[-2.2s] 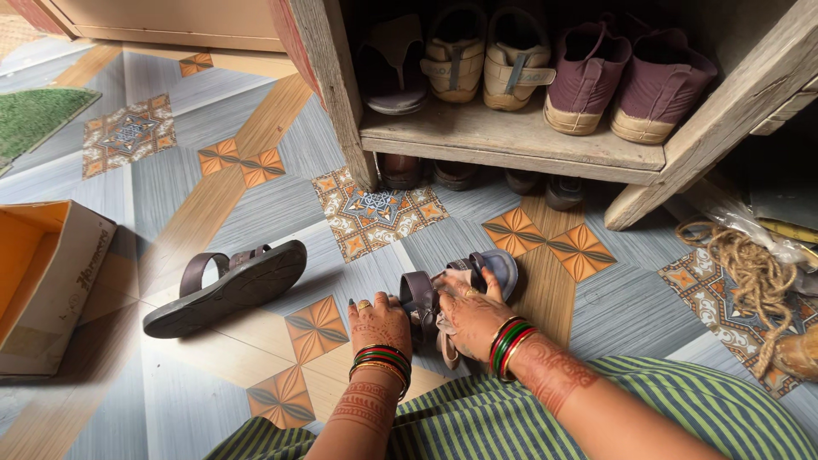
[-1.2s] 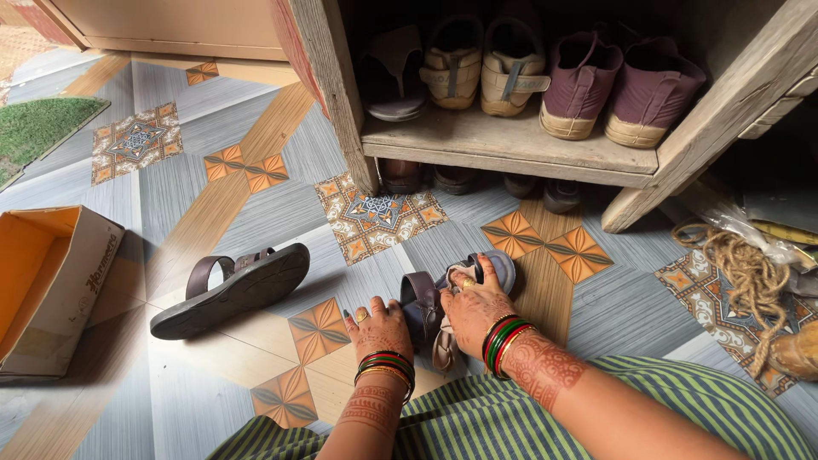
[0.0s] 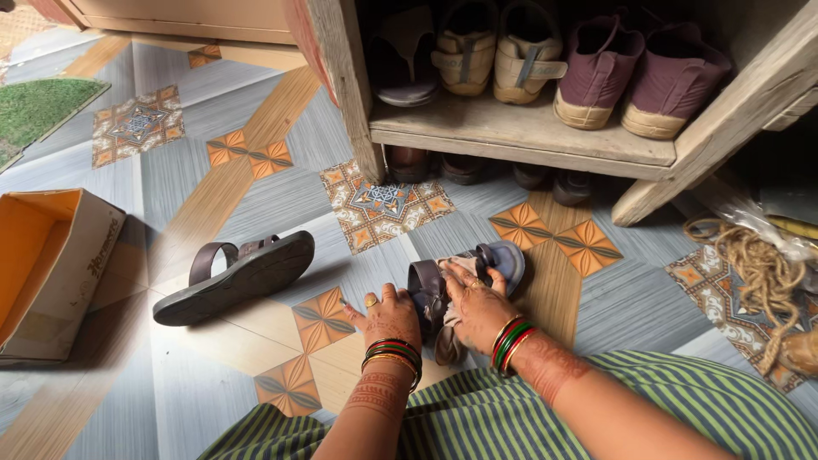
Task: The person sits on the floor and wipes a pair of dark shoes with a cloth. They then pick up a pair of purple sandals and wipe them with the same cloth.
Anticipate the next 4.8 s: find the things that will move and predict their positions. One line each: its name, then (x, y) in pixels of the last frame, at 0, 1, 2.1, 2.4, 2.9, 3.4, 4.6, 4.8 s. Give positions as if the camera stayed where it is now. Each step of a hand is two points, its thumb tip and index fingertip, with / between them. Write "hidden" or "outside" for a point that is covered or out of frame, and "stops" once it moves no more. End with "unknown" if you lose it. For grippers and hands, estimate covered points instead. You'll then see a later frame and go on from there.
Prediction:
beige cloth: (458, 300) (461, 298) (439, 266) (420, 301) (398, 277) (390, 281) (501, 325) (532, 328)
purple sandal with blue insole: (437, 291) (438, 295) (471, 304) (455, 289) (452, 284) (455, 281) (457, 310) (457, 310)
left hand: (402, 315)/(401, 302) (399, 321)/(397, 304) (430, 262)/(425, 236) (415, 305)/(397, 284) (418, 327)/(430, 288) (432, 326)/(433, 295) (520, 343)/(474, 275) (534, 349)/(493, 264)
right hand: (462, 323)/(446, 277) (460, 312)/(461, 285) (489, 273)/(465, 269) (473, 326)/(468, 287) (489, 334)/(461, 309) (488, 335)/(458, 306) (512, 320)/(483, 297) (557, 315)/(523, 291)

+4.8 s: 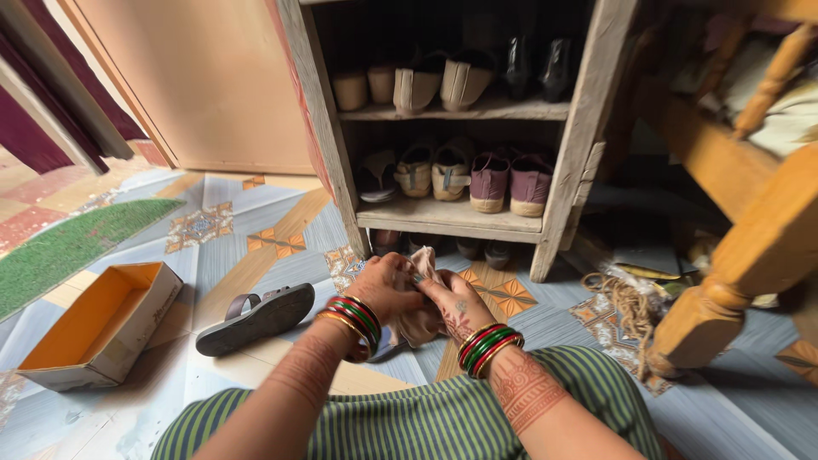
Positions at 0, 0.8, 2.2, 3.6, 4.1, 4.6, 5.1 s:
beige cloth: (421, 294) (444, 278) (408, 306) (441, 311) (410, 335) (417, 324) (411, 367)
left hand: (420, 302)/(404, 266) (450, 277)/(420, 259) (400, 299)/(401, 294) (395, 361)/(393, 306) (389, 362)/(399, 326) (389, 367)/(397, 330) (397, 358)/(398, 325)
right hand: (424, 278)/(418, 278) (454, 253)/(447, 253) (419, 303)/(415, 288) (456, 315)/(443, 292) (426, 345)/(407, 331) (422, 344)/(412, 323) (429, 372)/(415, 371)

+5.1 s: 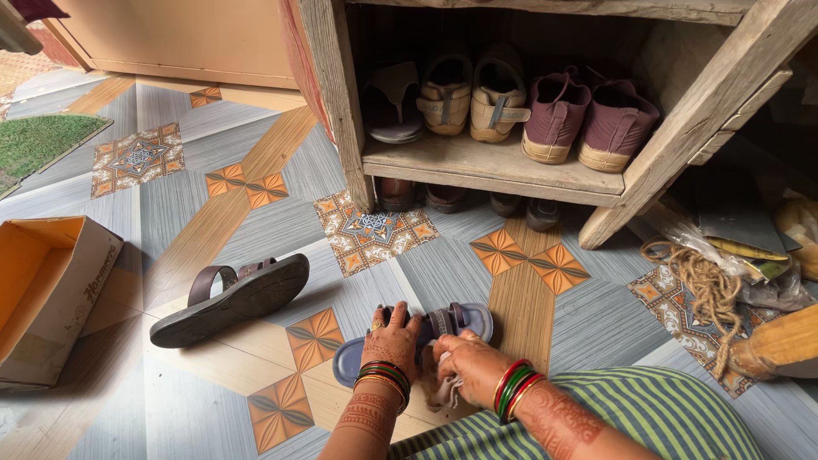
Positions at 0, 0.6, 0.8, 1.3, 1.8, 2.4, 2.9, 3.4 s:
beige cloth: (440, 377) (432, 345) (435, 369) (528, 286) (462, 312) (469, 359) (470, 347) (461, 355)
purple sandal with blue insole: (417, 342) (416, 341) (419, 347) (424, 368) (414, 353) (402, 334) (397, 333) (394, 335)
left hand: (419, 362)/(418, 314) (414, 370)/(415, 313) (409, 363)/(413, 309) (458, 328)/(416, 305) (446, 351)/(401, 318) (431, 374)/(411, 310) (437, 372)/(416, 310) (439, 378)/(416, 310)
right hand: (464, 384)/(445, 382) (451, 371)/(432, 347) (460, 378)/(437, 362) (524, 295)/(527, 267) (474, 315)/(471, 294) (473, 377)/(461, 344) (480, 376)/(455, 341) (482, 370)/(457, 322)

